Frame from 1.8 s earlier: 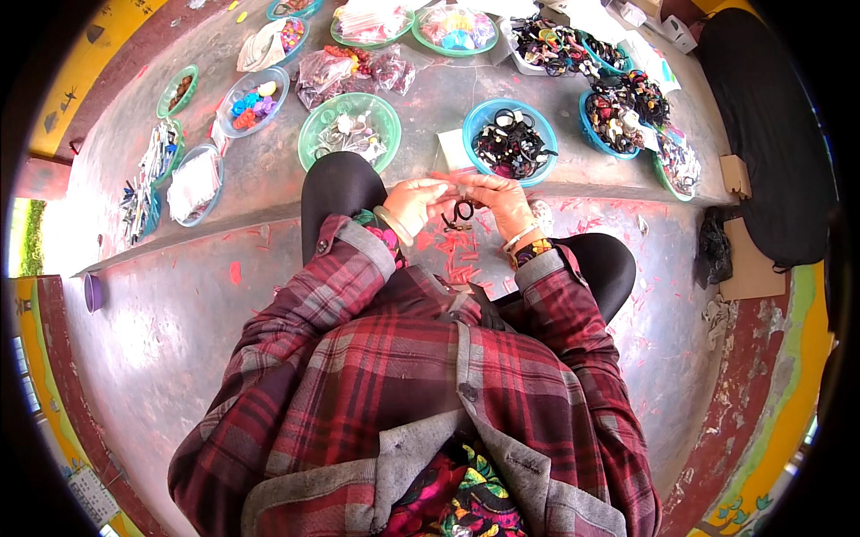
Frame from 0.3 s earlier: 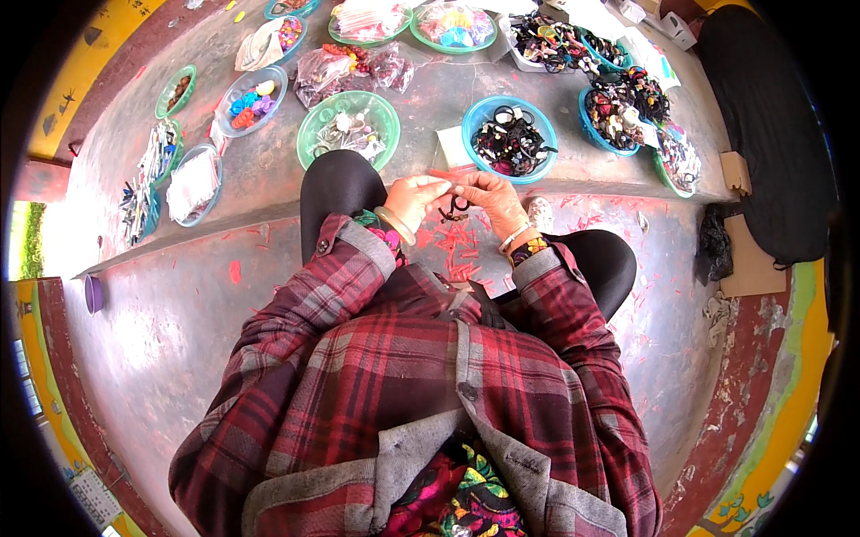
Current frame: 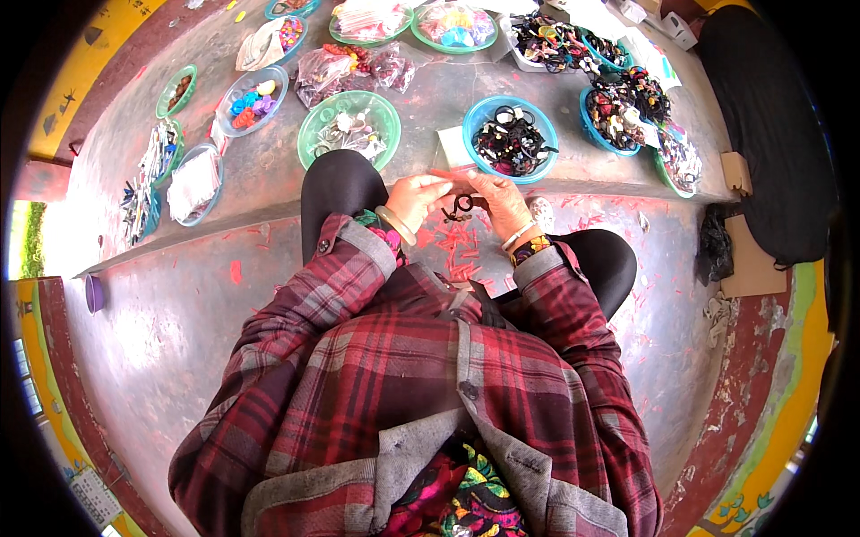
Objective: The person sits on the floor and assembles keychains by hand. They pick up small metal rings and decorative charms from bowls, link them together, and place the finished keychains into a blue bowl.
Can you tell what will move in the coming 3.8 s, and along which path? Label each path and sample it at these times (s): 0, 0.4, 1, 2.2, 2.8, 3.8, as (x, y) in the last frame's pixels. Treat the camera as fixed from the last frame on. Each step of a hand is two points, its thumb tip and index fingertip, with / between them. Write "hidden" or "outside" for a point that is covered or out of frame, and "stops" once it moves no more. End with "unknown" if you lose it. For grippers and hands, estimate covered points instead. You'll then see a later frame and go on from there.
right hand: (469, 180)/(459, 178) (467, 184)/(462, 182) (465, 189)/(462, 188) (464, 191)/(463, 192) (479, 177)/(476, 179) (466, 187)/(465, 186)

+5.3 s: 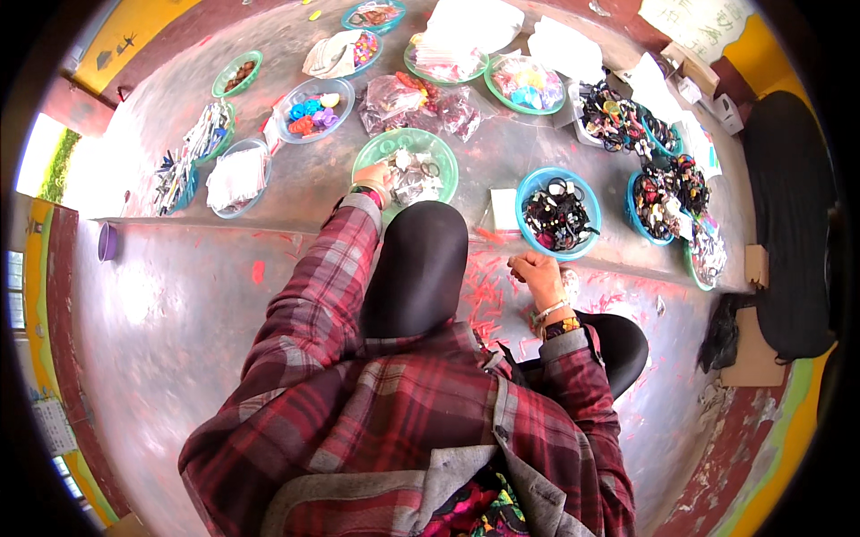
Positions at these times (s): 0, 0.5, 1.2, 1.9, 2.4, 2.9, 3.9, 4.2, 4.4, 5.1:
small clear bag with red strip: hidden hidden hidden (490, 235) (498, 236) (506, 214) (506, 236) stops
left hand: (386, 159)/(386, 160) (490, 213)/(499, 227) (490, 290)/(485, 295) (492, 290)/(486, 295) (493, 288)/(486, 292) (493, 269)/(488, 274) (494, 238)/(500, 238) (497, 247)/(502, 246) (501, 251)/(503, 253) (501, 251)/(505, 253)
right hand: (513, 261)/(512, 269) (500, 276)/(502, 276) (497, 244)/(500, 235) (502, 239)/(504, 240) (508, 241)/(508, 245) (509, 222)/(522, 228) (513, 267)/(508, 267) (517, 255)/(511, 257) stops

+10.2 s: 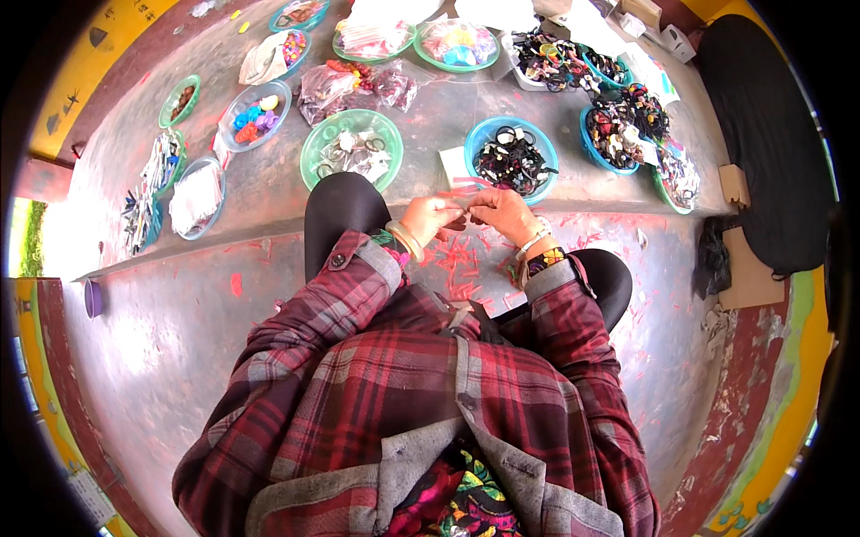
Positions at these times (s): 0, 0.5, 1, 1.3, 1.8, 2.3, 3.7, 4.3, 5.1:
small clear bag with red strip: (462, 196) (461, 195) (461, 200) (460, 200) (455, 201) (452, 202) (457, 207) (456, 209) (444, 206)
left hand: (461, 212)/(466, 208) (454, 205)/(456, 205) (456, 207)/(460, 203) (454, 206)/(459, 204) (451, 204)/(456, 203) (457, 210)/(460, 209) (456, 223)/(466, 216) (458, 220)/(465, 212) (431, 203)/(443, 203)
right hand: (474, 209)/(467, 205) (466, 219)/(464, 218) (464, 226)/(471, 225) (463, 227)/(470, 227) (473, 199)/(469, 188) (468, 205)/(467, 201) (466, 222)/(461, 213) (456, 226)/(459, 209) (473, 188)/(464, 169)

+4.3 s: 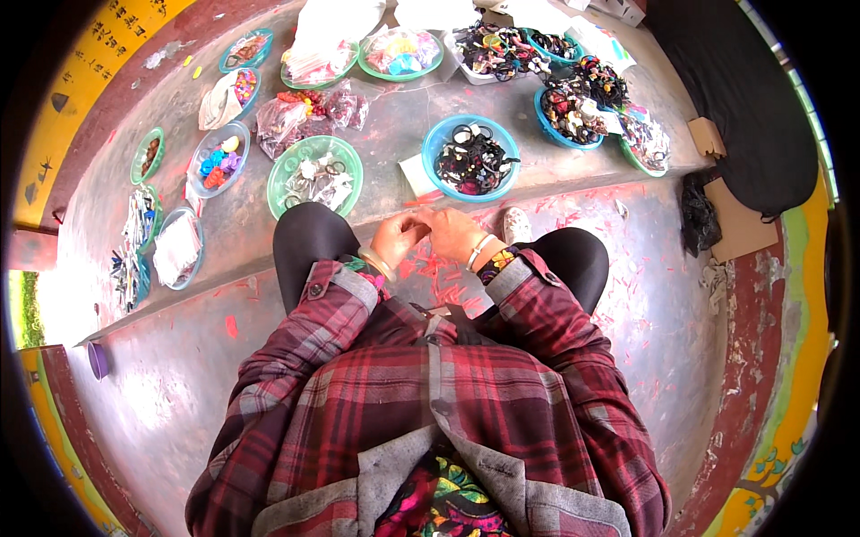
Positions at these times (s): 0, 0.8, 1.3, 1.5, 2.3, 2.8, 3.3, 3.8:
small clear bag with red strip: (421, 217) (410, 217) (412, 228) (413, 230) (416, 229) (411, 217) (411, 207) (402, 209)
ring with sparkly charm: hidden hidden hidden hidden (464, 164) (451, 142) (436, 168) (419, 184)
small pale pink paper tag: hidden hidden hidden hidden (455, 159) (440, 146) (442, 181) (420, 194)
left hand: (425, 228)/(430, 219) (396, 216)/(408, 214) (408, 226)/(419, 226) (409, 228)/(421, 230) (413, 227)/(423, 230) (412, 217)/(425, 217) (393, 204)/(414, 201) (383, 196)/(407, 191)
right hand: (422, 235)/(423, 217) (432, 194)/(419, 177) (452, 187)/(457, 190) (449, 190)/(450, 190) (469, 161)/(466, 160) (466, 150)/(465, 143) (465, 177)/(459, 174) (448, 185)/(437, 175)

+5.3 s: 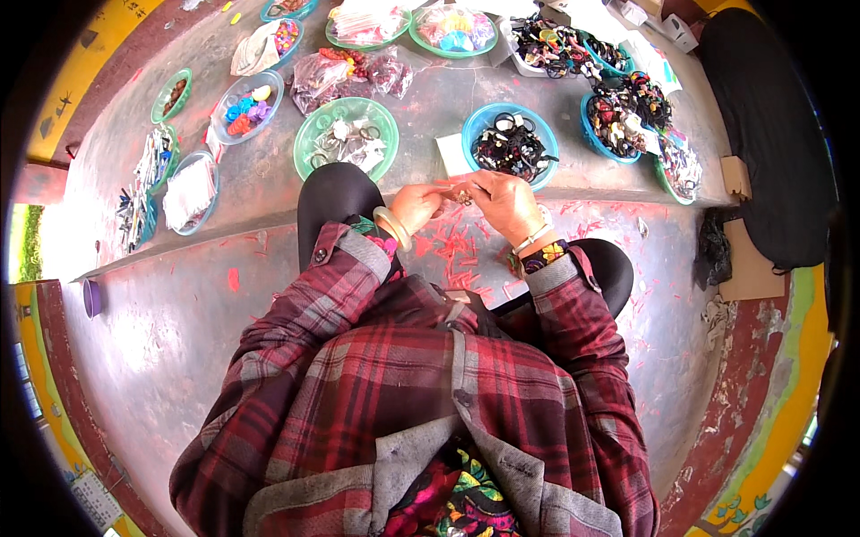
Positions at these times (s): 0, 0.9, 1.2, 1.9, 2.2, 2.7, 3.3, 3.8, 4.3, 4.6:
ring with sparkly charm: (462, 196) (458, 190) (452, 185) (453, 191) (452, 198) (459, 197) (456, 190) (484, 174) (459, 189) (461, 191)
small pale pink paper tag: (460, 189) (458, 184) (449, 178) (453, 184) (455, 191) (478, 174) (458, 295) stops
left hand: (438, 196)/(450, 194) (451, 187)/(457, 188) (447, 187)/(453, 191) (453, 198)/(457, 199) (449, 197)/(460, 196) (453, 199)/(471, 197) (460, 204)/(465, 190) (444, 184)/(452, 181) (448, 193)/(451, 197) (450, 194)/(457, 194)
right hand: (472, 186)/(472, 184) (467, 186)/(472, 185) (466, 188)/(468, 187) (462, 199)/(464, 194) (461, 195)/(460, 195) (495, 170)/(488, 170) (461, 188)/(466, 184) (497, 166)/(491, 167) (466, 188)/(462, 177) (467, 188)/(467, 183)

